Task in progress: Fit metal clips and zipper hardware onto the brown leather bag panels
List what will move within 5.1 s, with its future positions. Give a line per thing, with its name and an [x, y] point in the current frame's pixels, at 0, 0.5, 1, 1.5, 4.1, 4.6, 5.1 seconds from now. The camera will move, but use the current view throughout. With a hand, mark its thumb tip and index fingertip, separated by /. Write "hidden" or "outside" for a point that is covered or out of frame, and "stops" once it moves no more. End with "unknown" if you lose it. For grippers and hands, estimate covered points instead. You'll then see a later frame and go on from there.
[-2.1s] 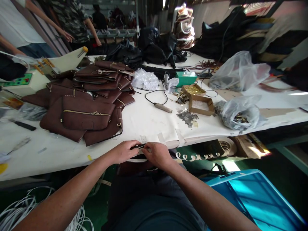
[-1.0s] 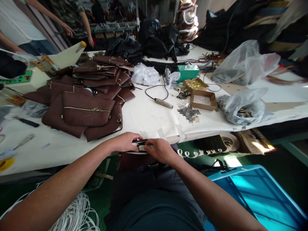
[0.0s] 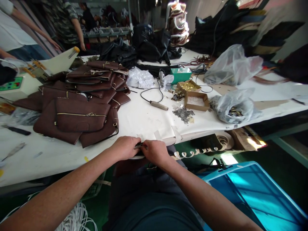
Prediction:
brown leather bag panel: [132, 164] [135, 164] [139, 163] [154, 166] hidden hidden hidden
brown leather bag panel with front zipper: [81, 115] [81, 115] [81, 115] [81, 115] hidden hidden [101, 135]
left hand: [140, 149]/[139, 147] [138, 150]/[141, 146] [142, 153]/[142, 153] [147, 156]/[144, 155] unknown
right hand: [142, 147]/[145, 148] [144, 145]/[143, 146] [184, 135]/[179, 132] [197, 138]/[200, 145] [170, 109]/[170, 108] [173, 97]/[173, 96] [174, 93]/[173, 92]

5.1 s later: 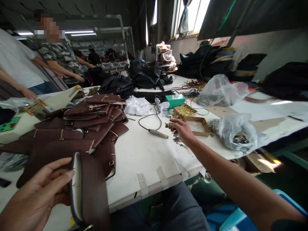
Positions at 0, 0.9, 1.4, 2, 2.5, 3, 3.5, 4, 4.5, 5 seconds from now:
brown leather bag panel with front zipper: [90, 191] [130, 174] [125, 167] [125, 167] [125, 167] [125, 167] [125, 167] [122, 172] [123, 174] [120, 187]
brass clasp: [170, 125] [163, 172] [146, 190] [143, 194] [146, 195] [141, 192] [137, 172] [133, 165] [134, 167] [136, 169]
left hand: [82, 168]/[77, 162] [130, 160]/[127, 151] [145, 180]/[141, 178] [140, 187]/[135, 185] [142, 206]/[141, 205] [139, 200]/[138, 191] [126, 174]/[128, 167] [121, 159]/[121, 148] [124, 158]/[121, 152] [117, 169]/[117, 160]
right hand: [172, 125]/[170, 122] [166, 182]/[164, 163] [153, 203]/[150, 179] [148, 212]/[149, 200] [146, 205]/[149, 204] [142, 200]/[145, 198] [136, 175]/[140, 178] [133, 167]/[135, 170] [134, 168]/[136, 171] [135, 171]/[137, 173]

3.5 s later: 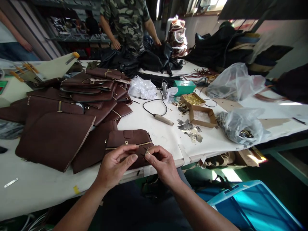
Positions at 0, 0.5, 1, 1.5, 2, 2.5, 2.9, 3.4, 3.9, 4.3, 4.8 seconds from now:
brown leather bag panel with front zipper: [129, 145] [126, 152] [127, 154] [125, 164] [130, 179] [133, 191] [131, 204] [129, 211] [131, 209] [133, 209] [134, 230]
brass clasp: [147, 152] [139, 146] [141, 147] [143, 149] [135, 169] [137, 183] [144, 186] [146, 184] [149, 183] [148, 185] [148, 188]
left hand: [135, 153]/[135, 147] [126, 139]/[125, 129] [128, 138]/[126, 132] [121, 148]/[122, 140] [124, 168]/[124, 154] [128, 185]/[135, 161] [135, 195]/[139, 176] [134, 201]/[140, 179] [139, 199]/[141, 178] [139, 198]/[140, 181] [139, 205]/[134, 195]
right hand: [146, 155]/[149, 158] [139, 148]/[141, 150] [141, 149]/[142, 152] [142, 151]/[143, 154] [134, 173]/[135, 175] [137, 188]/[140, 190] [145, 195]/[148, 193] [144, 190]/[147, 186] [146, 190]/[150, 189] [143, 194]/[148, 191] [141, 201]/[147, 193]

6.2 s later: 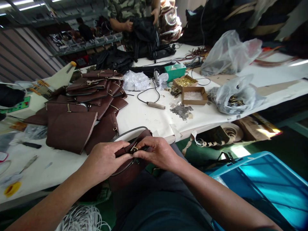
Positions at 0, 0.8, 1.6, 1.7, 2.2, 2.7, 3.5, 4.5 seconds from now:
brown leather bag panel with front zipper: [129, 162] [125, 157] [122, 175] [118, 171] [110, 185] [105, 160] [134, 148] [130, 141]
brass clasp: [134, 150] [128, 157] [123, 151] [122, 152] [112, 149] [111, 147] hidden hidden
left hand: [132, 154]/[132, 149] [122, 156]/[127, 154] [121, 152]/[123, 147] [119, 152]/[121, 147] [106, 150]/[107, 144] [105, 151]/[107, 142] [147, 169]/[152, 160] [147, 162]/[147, 148]
right hand: [133, 154]/[136, 151] [128, 158]/[131, 155] [124, 150]/[124, 146] [126, 147]/[126, 138] [123, 152]/[123, 150] [112, 159]/[115, 146] [150, 152]/[150, 151] [148, 148]/[149, 149]

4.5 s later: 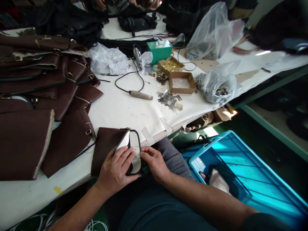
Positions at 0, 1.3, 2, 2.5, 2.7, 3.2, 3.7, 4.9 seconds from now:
brown leather bag panel with front zipper: [113, 149] outside outside [11, 214] [45, 198] [114, 160] [114, 154] [109, 154]
brass clasp: hidden [4, 189] [11, 197] hidden hidden hidden hidden hidden
left hand: [139, 169]/[138, 153] outside/[7, 181] outside/[16, 184] outside/[36, 209] [47, 230]/[71, 209] [134, 198]/[144, 177] [140, 178]/[137, 155] [136, 171]/[133, 154]
right hand: [139, 154]/[139, 153] [0, 193]/[37, 184] [9, 194]/[49, 197] [14, 213]/[56, 189] [56, 211]/[79, 185] [140, 165]/[140, 160] [141, 157]/[141, 154] [141, 134]/[143, 130]

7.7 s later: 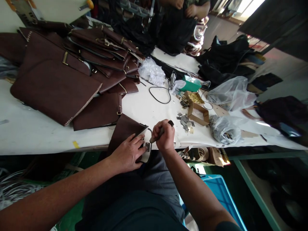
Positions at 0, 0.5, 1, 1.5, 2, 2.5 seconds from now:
brown leather bag panel with front zipper: [128, 135] [128, 136] [127, 136] [129, 137] [143, 163] [150, 167]
small silver backing plate: [147, 147] [146, 149] [146, 150] [147, 150] [157, 165] hidden
wooden-handled tool: [162, 131] [156, 138] [159, 140] [167, 148] [167, 164] [152, 140]
left hand: [143, 163]/[147, 149] [143, 163]/[147, 149] [143, 162]/[147, 148] [142, 164]/[147, 150] [157, 183]/[159, 175] [150, 162]/[147, 167]
right hand: [161, 123]/[161, 130] [154, 129]/[155, 135] [149, 135]/[154, 143] [159, 145]/[161, 154] [162, 175]/[162, 172] [148, 153]/[150, 148]

